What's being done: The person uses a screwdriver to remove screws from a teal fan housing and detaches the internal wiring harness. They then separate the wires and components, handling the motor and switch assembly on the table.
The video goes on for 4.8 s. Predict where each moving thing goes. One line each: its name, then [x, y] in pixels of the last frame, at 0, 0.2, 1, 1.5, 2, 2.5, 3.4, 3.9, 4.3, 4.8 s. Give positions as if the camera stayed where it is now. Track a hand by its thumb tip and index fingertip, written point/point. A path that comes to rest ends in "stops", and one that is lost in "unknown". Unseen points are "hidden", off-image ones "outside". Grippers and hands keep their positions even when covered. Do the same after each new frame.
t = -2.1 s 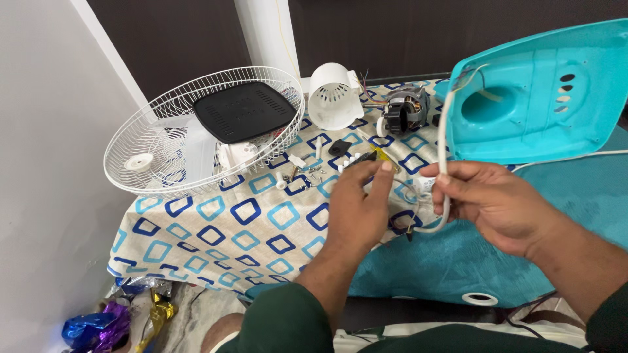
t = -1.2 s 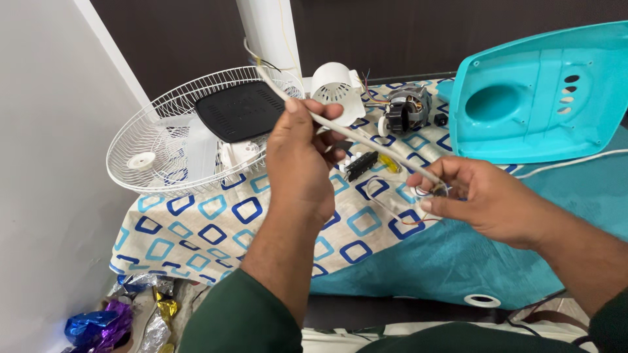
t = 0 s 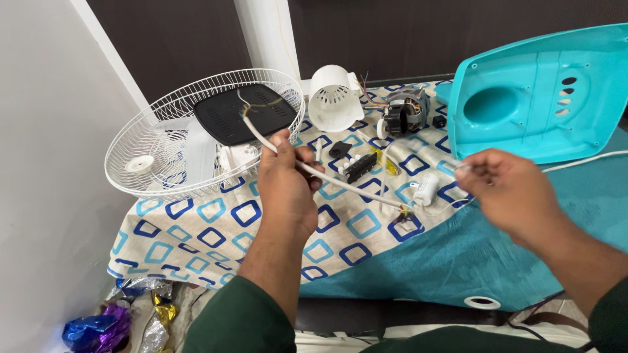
white-sleeved wiring harness: [312, 172] [300, 171] [268, 163] [288, 158] [306, 148] [296, 142] [296, 148] stops
white cylindrical capacitor: [427, 189] [427, 189] [427, 189] [427, 187] [439, 180] [434, 180] [436, 185] [441, 184] [441, 190] [441, 190]
white power cord: [554, 168] [512, 137] [526, 160] [553, 184] [553, 184] [553, 184] [557, 197] [557, 198] [550, 196] [551, 196]
left hand: [277, 136]/[292, 130] [264, 135]/[279, 127] [247, 156]/[239, 140] [258, 147]/[272, 136] [376, 156]/[357, 144] [347, 145]/[345, 134] [370, 159]/[354, 139] [361, 155]/[353, 137] stops
right hand: [454, 173]/[458, 169] [512, 151]/[515, 147] [518, 185]/[542, 141] [409, 197]/[399, 180] [415, 194]/[419, 177] [432, 175]/[421, 165] [419, 175]/[418, 173] [440, 157]/[432, 156] [422, 174]/[416, 170] [426, 167]/[426, 177]

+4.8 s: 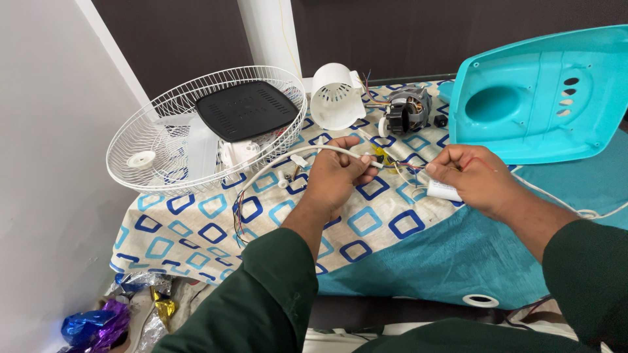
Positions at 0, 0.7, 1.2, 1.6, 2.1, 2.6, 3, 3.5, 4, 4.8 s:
white-sleeved wiring harness: [301, 148] [301, 149] [309, 151] [309, 150] [307, 152] [302, 152] [293, 150] [293, 151] [292, 152] [289, 155]
white cylindrical capacitor: [444, 191] [444, 192] [442, 190] [444, 192] [444, 192] [446, 192] [449, 189] [452, 187] [459, 184] [469, 183]
white power cord: [556, 198] [556, 199] [556, 198] [559, 198] [557, 200] [561, 201] [595, 213] [608, 212] [612, 210] [616, 213]
left hand: [367, 155]/[358, 141] [368, 157]/[358, 140] [389, 164]/[383, 157] [383, 162]/[376, 155] [380, 162]/[372, 154] [373, 159]/[365, 151] [361, 153]/[350, 145] [358, 149]/[346, 144] [354, 148]/[344, 142] [341, 147]/[329, 141]
right hand: [429, 168]/[429, 177] [424, 176]/[420, 174] [423, 173]/[420, 178] [427, 170]/[426, 179] [431, 166]/[429, 173] [438, 160]/[439, 169] [451, 152]/[454, 160] [463, 146]/[468, 155] [478, 136]/[487, 147] [505, 126]/[514, 141]

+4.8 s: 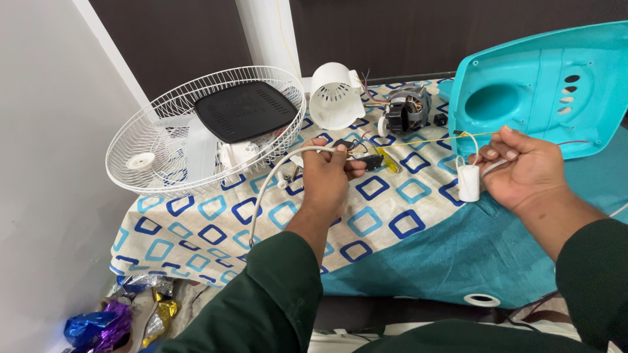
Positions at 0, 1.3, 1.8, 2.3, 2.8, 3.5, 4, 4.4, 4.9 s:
white-sleeved wiring harness: [289, 155] [336, 123] [348, 118] [353, 108] [352, 107] [335, 111] [328, 108] [331, 103] [346, 103]
white cylindrical capacitor: [469, 182] [450, 188] [448, 196] [451, 194] [452, 192] [470, 189] [478, 193] [490, 224] [485, 226]
white power cord: [616, 212] [600, 213] [598, 214] [602, 211] [604, 209] [616, 203] [615, 188] stops
left hand: [340, 147]/[328, 141] [413, 155]/[415, 161] [430, 179]/[418, 191] [421, 167]/[421, 184] [420, 167]/[422, 182] [370, 137]/[400, 136] [364, 132]/[383, 143] [388, 155]/[385, 137] [398, 159]/[408, 147]
right hand: [505, 125]/[513, 139] [442, 163]/[434, 162] [428, 165]/[415, 166] [435, 161]/[435, 168] [440, 155]/[439, 163] [471, 132]/[486, 148] [484, 155]/[473, 164] [490, 179]/[480, 168] [481, 169]/[475, 163]

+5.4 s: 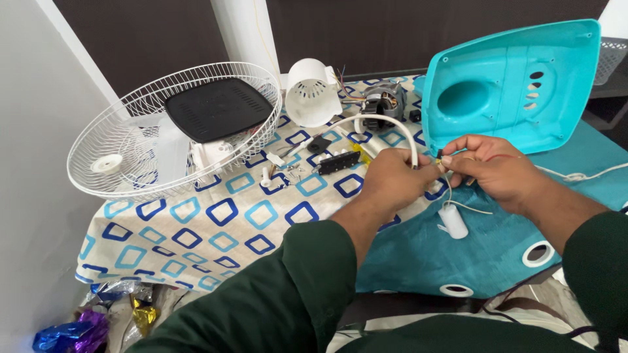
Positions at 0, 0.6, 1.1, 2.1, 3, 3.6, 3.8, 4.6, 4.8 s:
white cylindrical capacitor: [453, 222] [450, 224] [429, 228] [439, 221] [433, 221] [434, 221] [431, 222] [454, 216] [455, 217]
left hand: [442, 169]/[431, 172] [432, 166]/[432, 181] [436, 169]/[426, 183] [419, 157]/[420, 169] [427, 163]/[428, 167] [433, 169]/[432, 175] [431, 165]/[427, 179] stops
right hand: [448, 162]/[441, 156] [446, 162]/[439, 161] [438, 167]/[432, 174] [426, 171]/[426, 184] [430, 172]/[432, 181] [436, 159]/[435, 176] [438, 156]/[438, 176] [453, 143]/[444, 160] [451, 143]/[444, 159]

